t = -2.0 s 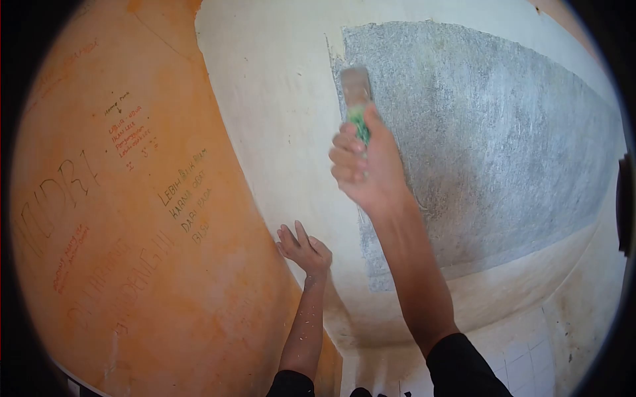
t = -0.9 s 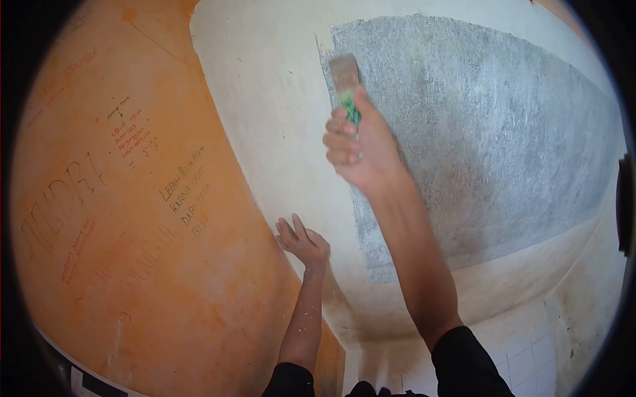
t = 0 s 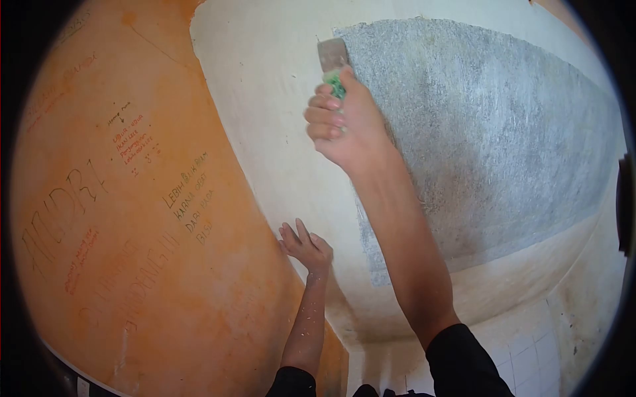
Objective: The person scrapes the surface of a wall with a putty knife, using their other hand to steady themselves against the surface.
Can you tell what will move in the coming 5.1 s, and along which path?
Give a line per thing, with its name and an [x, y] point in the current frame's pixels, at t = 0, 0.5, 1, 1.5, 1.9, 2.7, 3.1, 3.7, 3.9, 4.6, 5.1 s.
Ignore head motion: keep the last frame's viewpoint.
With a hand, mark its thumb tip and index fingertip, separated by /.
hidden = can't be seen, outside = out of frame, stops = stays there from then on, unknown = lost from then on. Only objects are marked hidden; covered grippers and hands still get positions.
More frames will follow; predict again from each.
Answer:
putty knife with green handle: [335, 79] [344, 91] [347, 95] [334, 58] [339, 89] [336, 93] [342, 82] [345, 69] [347, 71] [340, 50] [336, 51]
left hand: [311, 235]/[296, 220] [311, 235]/[296, 221] [311, 236]/[296, 221] [311, 236]/[296, 222] [311, 216]/[291, 199] [349, 117]/[336, 98] [349, 94]/[341, 91] [355, 81]/[341, 78] [356, 88]/[346, 84] [353, 69]/[341, 65] [346, 66]/[336, 61]
right hand: [346, 69]/[329, 95] [356, 81]/[339, 105] [358, 79]/[342, 104] [350, 53]/[333, 75] [354, 80]/[333, 107] [478, 222]/[493, 208] [470, 235]/[497, 221] [474, 233]/[498, 218] [495, 216]/[511, 200] unknown

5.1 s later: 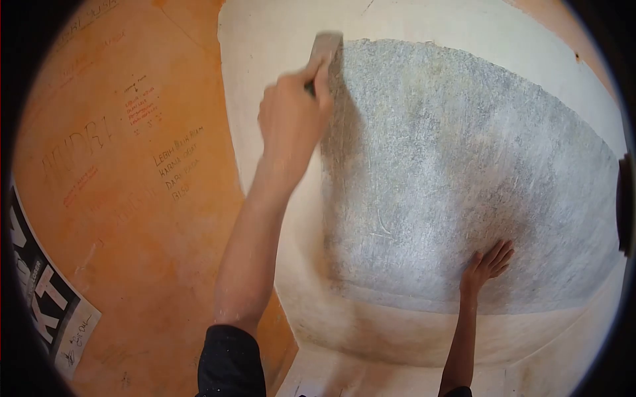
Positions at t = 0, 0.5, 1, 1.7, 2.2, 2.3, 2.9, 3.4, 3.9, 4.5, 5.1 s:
putty knife with green handle: [319, 65] [316, 82] [314, 79] [321, 89] [323, 84] [319, 70] [313, 87] [320, 84] [328, 76] [324, 67] [327, 52]
left hand: [322, 81]/[321, 74] [317, 91]/[318, 83] [315, 92]/[315, 85] [320, 89]/[318, 81] [324, 95]/[323, 89] [322, 86]/[319, 81] [315, 91]/[314, 84] [320, 92]/[319, 85] [333, 88]/[330, 80] [327, 83]/[326, 73] [334, 70]/[328, 58]

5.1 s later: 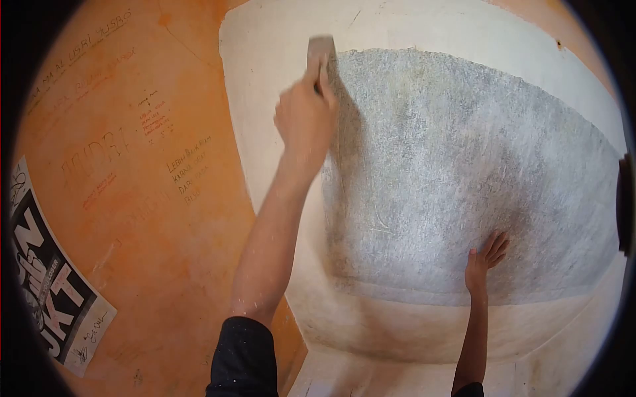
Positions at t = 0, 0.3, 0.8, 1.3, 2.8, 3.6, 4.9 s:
putty knife with green handle: [319, 66] [328, 173] [338, 278] [343, 271] [314, 108] [350, 87] [343, 93]
left hand: [325, 81]/[320, 70] [333, 195]/[325, 174] [347, 292]/[337, 279] [344, 276]/[330, 264] [321, 123]/[312, 109] [351, 94]/[345, 80] [352, 114]/[345, 99]
right hand: [473, 247]/[497, 231] [471, 249]/[495, 233] [465, 257]/[490, 244] unknown

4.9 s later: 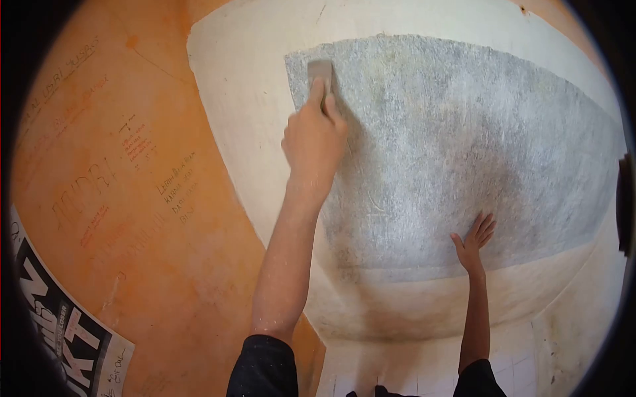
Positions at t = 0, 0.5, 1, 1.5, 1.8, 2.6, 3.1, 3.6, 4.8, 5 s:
putty knife with green handle: [321, 87] [328, 135] [365, 225] [376, 259] [379, 264] [386, 258] [388, 274] [371, 258] [344, 257] [346, 253]
left hand: [332, 106]/[323, 92] [338, 158]/[327, 139] [373, 241]/[362, 226] [382, 269]/[375, 256] [382, 275]/[378, 261] [393, 273]/[385, 258] [389, 285]/[381, 274] [374, 268]/[382, 276] [343, 267]/[336, 259] [345, 263]/[338, 254]
right hand: [455, 232]/[482, 213] [450, 236]/[483, 218] [428, 248]/[464, 228] [429, 249]/[462, 228] [432, 247]/[463, 228] [434, 251]/[461, 232] stops

